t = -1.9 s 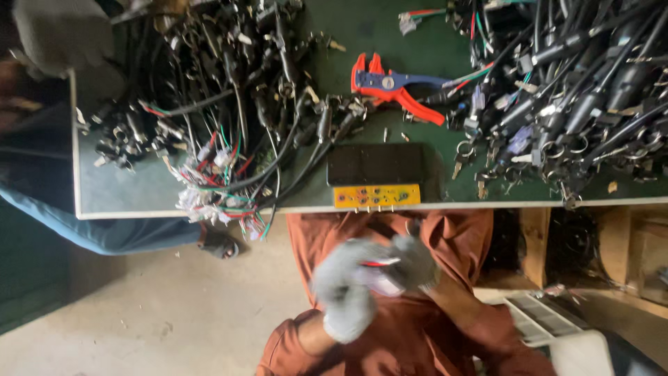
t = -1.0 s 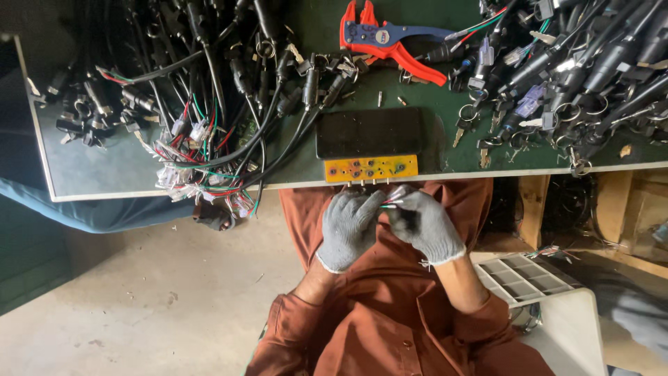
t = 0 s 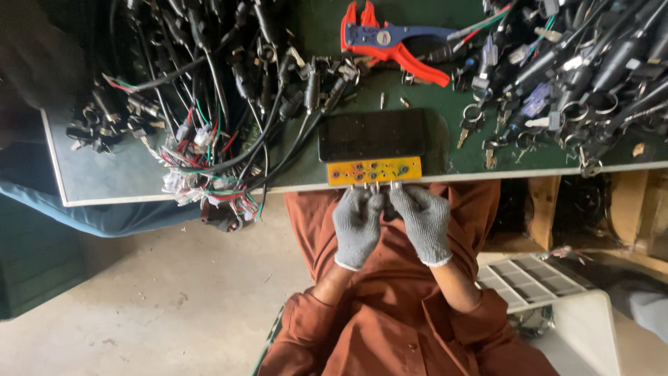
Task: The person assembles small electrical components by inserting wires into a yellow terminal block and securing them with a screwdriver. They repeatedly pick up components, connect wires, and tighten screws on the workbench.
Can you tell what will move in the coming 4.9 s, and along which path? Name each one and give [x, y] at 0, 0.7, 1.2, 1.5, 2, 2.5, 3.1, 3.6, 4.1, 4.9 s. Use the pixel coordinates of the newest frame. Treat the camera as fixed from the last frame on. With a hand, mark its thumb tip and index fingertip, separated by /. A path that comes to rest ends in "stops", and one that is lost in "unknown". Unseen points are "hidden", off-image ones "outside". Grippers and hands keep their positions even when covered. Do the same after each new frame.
black ignition switch with cable and keys: [387, 209] [379, 208] [371, 212] [371, 210] [378, 210] [379, 208] [380, 208] [380, 200] [401, 268] [375, 239]
left hand: [379, 196]/[373, 203] [369, 192]/[363, 204] [362, 194]/[354, 203] [359, 198]/[359, 200] [359, 200]/[354, 201] [356, 193]/[355, 195] [362, 196]/[352, 204] [365, 197]/[362, 194] [405, 284]/[402, 245] [380, 235]/[387, 231]
right hand: [395, 191]/[396, 191] [380, 194]/[382, 194] [367, 199]/[369, 201] [371, 199]/[371, 195] [368, 211]/[370, 198] [367, 213]/[374, 203] [370, 214]/[376, 203] [440, 203]/[439, 190] [404, 287]/[408, 289] [418, 237]/[410, 228]

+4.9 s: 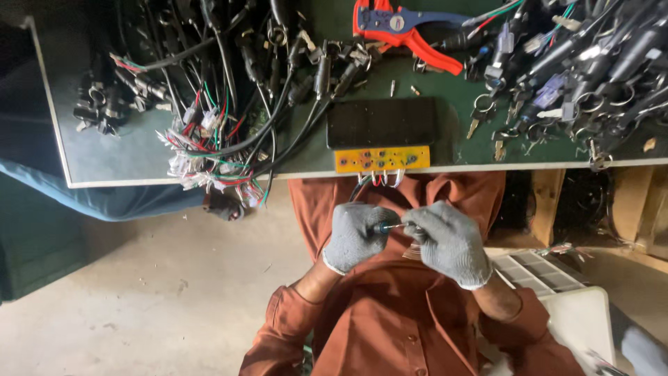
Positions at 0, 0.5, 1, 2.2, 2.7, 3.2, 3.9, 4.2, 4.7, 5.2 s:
black ignition switch with cable and keys: [378, 228] [383, 226] [288, 56] [257, 27] stops
black ignition switch with cable and keys: hidden hidden hidden [407, 199] [402, 203] [389, 205] [380, 199] [379, 197] [380, 198] [375, 195]
left hand: [382, 225]/[390, 221] [387, 234]/[388, 224] [286, 150]/[279, 111] [395, 209]/[394, 199] [382, 196]/[386, 192] [385, 188]/[381, 191] [374, 187]/[370, 197] [371, 192]/[367, 192] [378, 184]/[369, 193] [357, 195]/[358, 191]
right hand: [421, 228]/[413, 218] [398, 231]/[403, 228] [471, 102]/[500, 59] [399, 202]/[405, 180] [410, 194]/[404, 187] [397, 189]/[397, 182] [388, 192]/[390, 187] [383, 191]/[384, 192] [384, 188]/[386, 190] [374, 188]/[377, 188]

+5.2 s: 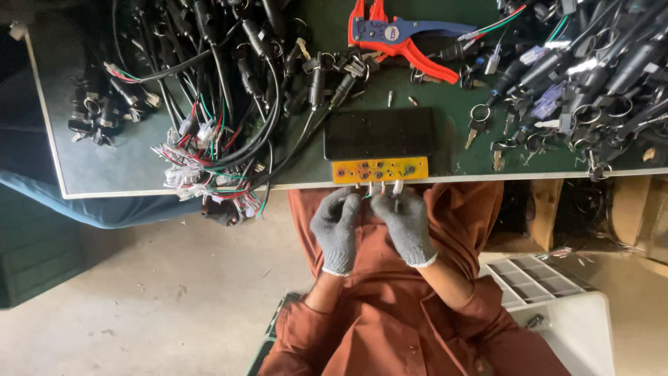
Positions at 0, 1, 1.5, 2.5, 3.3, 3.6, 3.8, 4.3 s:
black ignition switch with cable and keys: [374, 203] [378, 202] [385, 198] [394, 251] [379, 243] [381, 244] [371, 237] [375, 238]
left hand: [355, 203]/[356, 199] [362, 192]/[364, 197] [375, 197]/[365, 194] [377, 250]/[381, 229] [385, 243]/[391, 244] [381, 246]/[381, 243] [379, 236]/[382, 236] [376, 236]/[381, 232]
right hand: [373, 196]/[375, 196] [371, 204]/[373, 197] [384, 188]/[387, 178] [395, 263]/[404, 259] [421, 226]/[416, 221] [424, 234]/[406, 226] [425, 235]/[410, 218] [419, 234]/[412, 224]

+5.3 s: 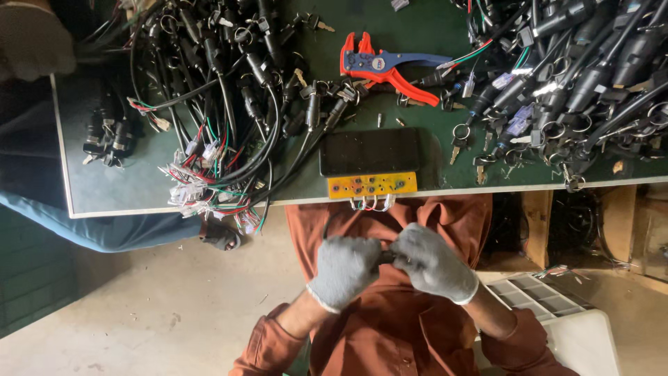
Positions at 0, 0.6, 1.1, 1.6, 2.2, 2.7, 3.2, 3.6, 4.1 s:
black ignition switch with cable and keys: [384, 256] [398, 243] [390, 249] [390, 240] [389, 251] [389, 245] [365, 268] [369, 264] [383, 260]
left hand: [377, 256]/[379, 240] [379, 253]/[378, 243] [398, 262]/[380, 245] [398, 258]/[379, 240] [390, 264]/[377, 245] [392, 259]/[375, 240] [392, 265]/[387, 233] [397, 255]/[400, 246] [409, 258]/[417, 251]
right hand: [394, 267]/[394, 253] [388, 254]/[395, 241] [373, 266]/[387, 237] [392, 262]/[387, 251] [391, 257]/[394, 244] [382, 268]/[386, 247] [387, 263]/[380, 247] [431, 219]/[434, 213] outside

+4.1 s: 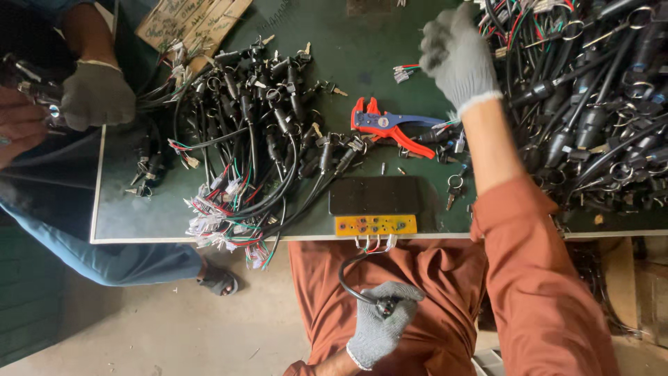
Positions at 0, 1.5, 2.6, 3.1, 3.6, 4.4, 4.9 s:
black ignition switch with cable and keys: [384, 306] [396, 314] [397, 314] [397, 315] [400, 317] [384, 308] [389, 307]
black-handled screwdriver: hidden hidden hidden hidden hidden [436, 271] [417, 315]
red and blue wire stripper: [383, 124] [383, 124] [383, 124] [383, 124] [384, 123] [403, 139] [403, 139]
left hand: [411, 305]/[418, 298] [421, 315]/[428, 310] [421, 316]/[429, 309] [422, 317]/[430, 311] [423, 321]/[432, 314] [417, 302]/[415, 277] [412, 311]/[418, 283]
right hand: outside/[438, 3] outside outside outside/[405, 17] [379, 159]/[380, 146] [433, 277]/[418, 263] [461, 332]/[414, 304]

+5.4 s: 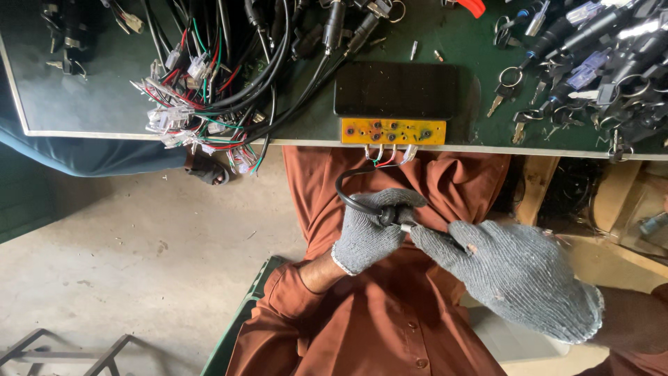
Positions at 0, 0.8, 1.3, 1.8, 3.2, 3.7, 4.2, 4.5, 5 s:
black ignition switch with cable and keys: [387, 215] [387, 212] [385, 209] [376, 209] [356, 222] [367, 220] [384, 245] [395, 222] [382, 228]
black-handled screwdriver: [423, 233] [412, 236] [408, 238] [447, 223] [423, 224] [393, 262] [428, 256] [410, 250] [390, 254]
left hand: [413, 222]/[419, 203] [409, 205]/[411, 199] [409, 206]/[411, 204] [401, 208]/[412, 200] [391, 219]/[403, 223] [385, 240]/[417, 211] [352, 247]/[364, 225] [370, 227]/[392, 207] [376, 235]/[393, 189]
right hand: [459, 259]/[419, 222] [441, 274]/[417, 229] [430, 281]/[397, 243] [484, 270]/[454, 216] [385, 236]/[387, 220] [386, 233]/[388, 228] [410, 244]/[409, 226] [425, 238]/[423, 222] [404, 237]/[404, 222]

